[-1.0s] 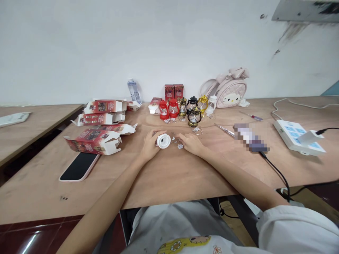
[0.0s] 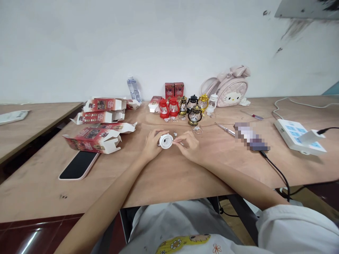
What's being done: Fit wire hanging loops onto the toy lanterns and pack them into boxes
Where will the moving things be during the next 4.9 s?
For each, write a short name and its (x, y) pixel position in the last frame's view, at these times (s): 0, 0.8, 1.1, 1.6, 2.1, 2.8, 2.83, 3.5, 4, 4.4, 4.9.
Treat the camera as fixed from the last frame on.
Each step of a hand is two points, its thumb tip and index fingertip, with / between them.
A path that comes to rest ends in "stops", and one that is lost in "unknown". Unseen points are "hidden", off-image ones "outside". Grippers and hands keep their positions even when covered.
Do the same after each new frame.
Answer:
right hand: (175, 141)/(174, 141) (175, 142)/(173, 142) (180, 134)/(179, 133) (179, 139)/(175, 137) (179, 140)/(175, 138) (181, 139)/(176, 138) (181, 139)/(176, 138) (179, 135)/(177, 136) (175, 137)/(178, 136) (175, 138)/(177, 136) (175, 141)/(176, 136)

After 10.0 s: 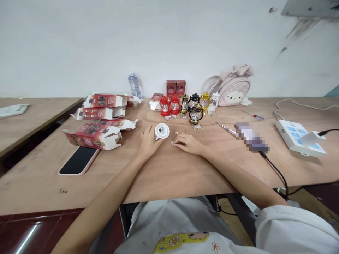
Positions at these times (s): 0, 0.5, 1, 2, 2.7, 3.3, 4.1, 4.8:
white toy lantern: (162, 131) (163, 132) (167, 136) (169, 138) (169, 138) (170, 145) (168, 140) (168, 139)
left hand: (163, 136)/(160, 128) (163, 136)/(161, 128) (168, 139)/(167, 131) (170, 140)/(169, 133) (170, 141)/(169, 133) (170, 144)/(172, 139) (168, 141)/(167, 134) (168, 141)/(167, 134)
right hand: (175, 145)/(174, 146) (176, 142)/(177, 142) (177, 139)/(172, 138) (174, 142)/(170, 145) (174, 142)/(170, 143) (168, 147)/(172, 140) (166, 151)/(168, 141) (170, 145)/(170, 138)

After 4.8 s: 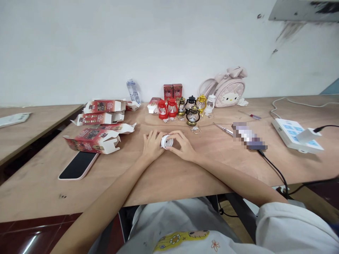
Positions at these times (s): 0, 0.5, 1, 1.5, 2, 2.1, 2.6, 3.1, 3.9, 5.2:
white toy lantern: (166, 142) (165, 141) (166, 141) (166, 141) (166, 141) (166, 141) (167, 141) (167, 142) (167, 144) (154, 135)
left hand: (166, 143)/(165, 137) (162, 143)/(165, 137) (162, 143)/(166, 137) (163, 143)/(166, 137) (165, 142)/(166, 136) (165, 142)/(167, 136) (166, 142)/(166, 136) (167, 143)/(166, 137) (169, 145)/(168, 138) (150, 128)/(145, 128)
right hand: (168, 147)/(167, 140) (178, 136)/(173, 133) (180, 137)/(175, 136) (178, 136)/(176, 133) (174, 141)/(172, 140) (174, 141)/(172, 141) (174, 141)/(171, 143) (175, 142)/(171, 143) (172, 142)/(174, 141) (179, 129)/(178, 131)

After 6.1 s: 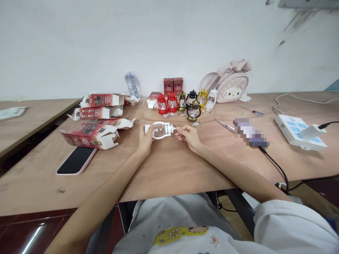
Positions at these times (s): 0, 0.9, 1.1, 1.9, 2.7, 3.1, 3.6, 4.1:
left hand: (153, 124)/(150, 127) (157, 125)/(154, 127) (157, 125)/(155, 127) (156, 125)/(153, 125) (157, 125)/(154, 126) (157, 126)/(154, 125) (163, 128)/(156, 125) (169, 139)/(161, 129)
right hand: (175, 127)/(179, 132) (177, 126)/(181, 131) (177, 126)/(181, 131) (175, 129)/(180, 133) (175, 131)/(180, 134) (177, 134)/(180, 135) (178, 125)/(184, 129) (167, 150)/(164, 146)

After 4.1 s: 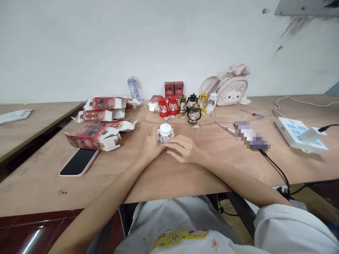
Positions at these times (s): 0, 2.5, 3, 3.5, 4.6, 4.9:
white toy lantern: (165, 133) (182, 126) stops
red cardboard lantern box: (94, 138) (158, 125) (160, 132) (160, 131) (165, 126) (164, 129)
left hand: (169, 141)/(162, 131) (155, 131)/(153, 117) (158, 139)/(162, 127) (164, 144)/(163, 127) (163, 142)/(169, 130) (163, 139)/(168, 128)

